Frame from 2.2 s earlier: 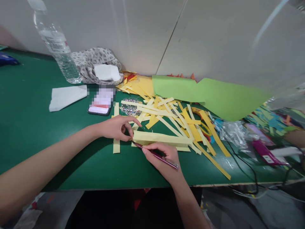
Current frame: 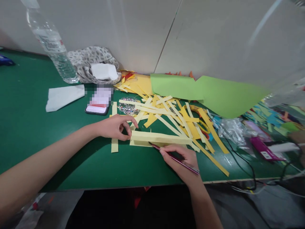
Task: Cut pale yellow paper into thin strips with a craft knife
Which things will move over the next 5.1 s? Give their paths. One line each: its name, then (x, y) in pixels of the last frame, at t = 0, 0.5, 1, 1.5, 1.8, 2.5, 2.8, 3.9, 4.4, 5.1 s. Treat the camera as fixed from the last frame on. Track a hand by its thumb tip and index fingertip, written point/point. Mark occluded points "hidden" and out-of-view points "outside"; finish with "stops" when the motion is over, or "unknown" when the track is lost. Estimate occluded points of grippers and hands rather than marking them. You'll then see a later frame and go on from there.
pink craft knife: (175, 159) (188, 159) (181, 160) (156, 155) (154, 157) (187, 156) (193, 156) (185, 153) (203, 155) (210, 164)
right hand: (162, 151)/(161, 153) (173, 151)/(173, 152) (165, 152)/(165, 152) (142, 149)/(141, 150) (142, 150)/(141, 152) (171, 149)/(171, 149) (178, 149)/(180, 149) (171, 148)/(171, 149) (187, 149)/(189, 151) (192, 154)/(192, 155)

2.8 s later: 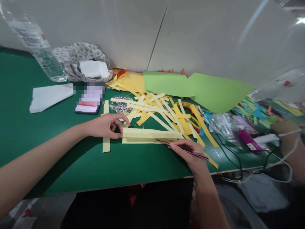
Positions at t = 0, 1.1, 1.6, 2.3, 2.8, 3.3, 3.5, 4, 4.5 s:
pink craft knife: (184, 151) (177, 149) (193, 150) (199, 157) (181, 138) (182, 140) (185, 142) (158, 162) (184, 164)
folded pale yellow paper: (152, 136) (151, 136) (151, 137) (151, 137) (146, 135) (153, 126) (159, 124) (146, 136) (148, 130)
left hand: (121, 136)/(128, 126) (125, 138)/(127, 132) (124, 138)/(126, 132) (124, 138)/(128, 132) (124, 135)/(124, 132) (124, 114)/(122, 112) (128, 122)/(121, 125) (140, 143)/(135, 145) (131, 132)/(134, 130)
right hand: (170, 145)/(172, 145) (163, 144)/(163, 146) (179, 145)/(181, 146) (182, 149)/(183, 150) (164, 135)/(165, 129) (164, 134)/(171, 130) (165, 133)/(174, 130) (145, 145)/(151, 144) (173, 147)/(179, 145)

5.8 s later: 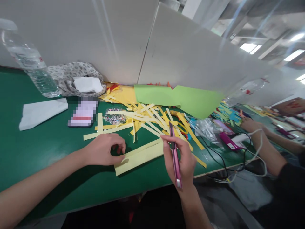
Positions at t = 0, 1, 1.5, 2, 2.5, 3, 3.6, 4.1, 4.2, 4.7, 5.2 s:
pink craft knife: (175, 156) (164, 146) (151, 143) (147, 142) (158, 139) (159, 143) (154, 139) (167, 137) (158, 139) (156, 137) (167, 134)
folded pale yellow paper: (142, 156) (142, 151) (140, 151) (140, 151) (141, 150) (142, 150) (141, 150) (141, 150) (141, 150) (142, 151) (146, 149)
left hand: (124, 156)/(122, 154) (120, 153)/(124, 144) (119, 152)/(126, 141) (120, 152)/(129, 137) (119, 152)/(128, 138) (119, 154)/(126, 141) (120, 154)/(126, 141) (120, 153)/(126, 141) (119, 153)/(125, 141) (120, 153)/(126, 142) (124, 150)/(126, 141)
right hand: (165, 144)/(165, 139) (152, 145)/(154, 145) (138, 144)/(140, 146) (136, 144)/(138, 146) (148, 142)/(151, 142) (148, 143)/(151, 144) (145, 142)/(148, 142) (155, 140)/(157, 140) (147, 142)/(150, 141) (149, 139)/(151, 139) (156, 137)/(159, 137)

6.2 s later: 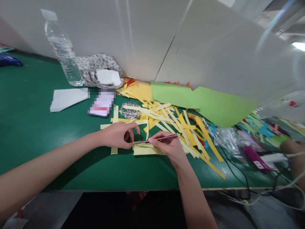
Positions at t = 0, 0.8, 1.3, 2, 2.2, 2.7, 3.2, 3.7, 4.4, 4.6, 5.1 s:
pink craft knife: (158, 139) (161, 139) (171, 141) (158, 140) (158, 140) (162, 141) (159, 142) (158, 142) (168, 144) (161, 146) (159, 147)
right hand: (148, 141)/(151, 141) (151, 140)/(154, 141) (158, 141)/(161, 142) (147, 141)/(150, 142) (147, 141)/(149, 142) (151, 142)/(153, 143) (148, 143)/(149, 144) (147, 143)/(149, 144) (156, 143)/(158, 145) (149, 144)/(151, 147) (147, 146)/(150, 149)

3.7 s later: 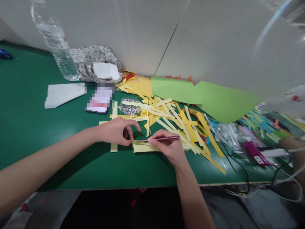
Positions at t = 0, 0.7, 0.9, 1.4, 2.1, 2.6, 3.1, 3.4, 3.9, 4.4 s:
pink craft knife: (160, 139) (170, 141) (162, 144) (160, 144) (169, 144) (195, 154) (173, 150) (168, 153) (170, 153) (176, 152)
folded pale yellow paper: (158, 146) (158, 146) (158, 146) (158, 147) (159, 146) (162, 147) (162, 147) (163, 149) (162, 144) (167, 121)
thin pale yellow paper strip: hidden hidden hidden hidden (157, 139) (148, 109) (139, 114) stops
left hand: (130, 142)/(139, 133) (128, 142)/(137, 135) (128, 142)/(136, 135) (128, 142)/(136, 136) (130, 141)/(136, 136) (126, 112)/(123, 108) (139, 136)/(135, 131) (141, 144)/(135, 141) (140, 142)/(137, 142) (148, 132)/(141, 133)
right hand: (148, 140)/(150, 141) (157, 140)/(159, 142) (150, 142)/(152, 144) (148, 143)/(151, 146) (156, 142)/(158, 144) (182, 143)/(184, 145) (164, 149)/(164, 147) (160, 155)/(160, 158) (160, 151)/(158, 152) (165, 141)/(168, 144)

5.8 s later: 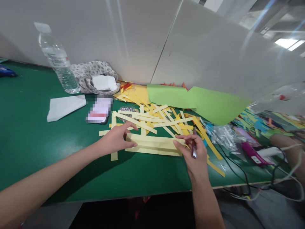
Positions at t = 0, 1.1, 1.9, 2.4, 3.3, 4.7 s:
pink craft knife: (194, 142) (163, 161) (168, 158) (156, 151) (183, 150) (161, 156)
left hand: (136, 144)/(136, 132) (126, 152)/(136, 137) stops
right hand: (175, 140)/(185, 140) (151, 157)/(151, 154) (154, 151)/(154, 157) (144, 147)/(145, 152) (172, 146)/(173, 151) (149, 153)/(149, 156)

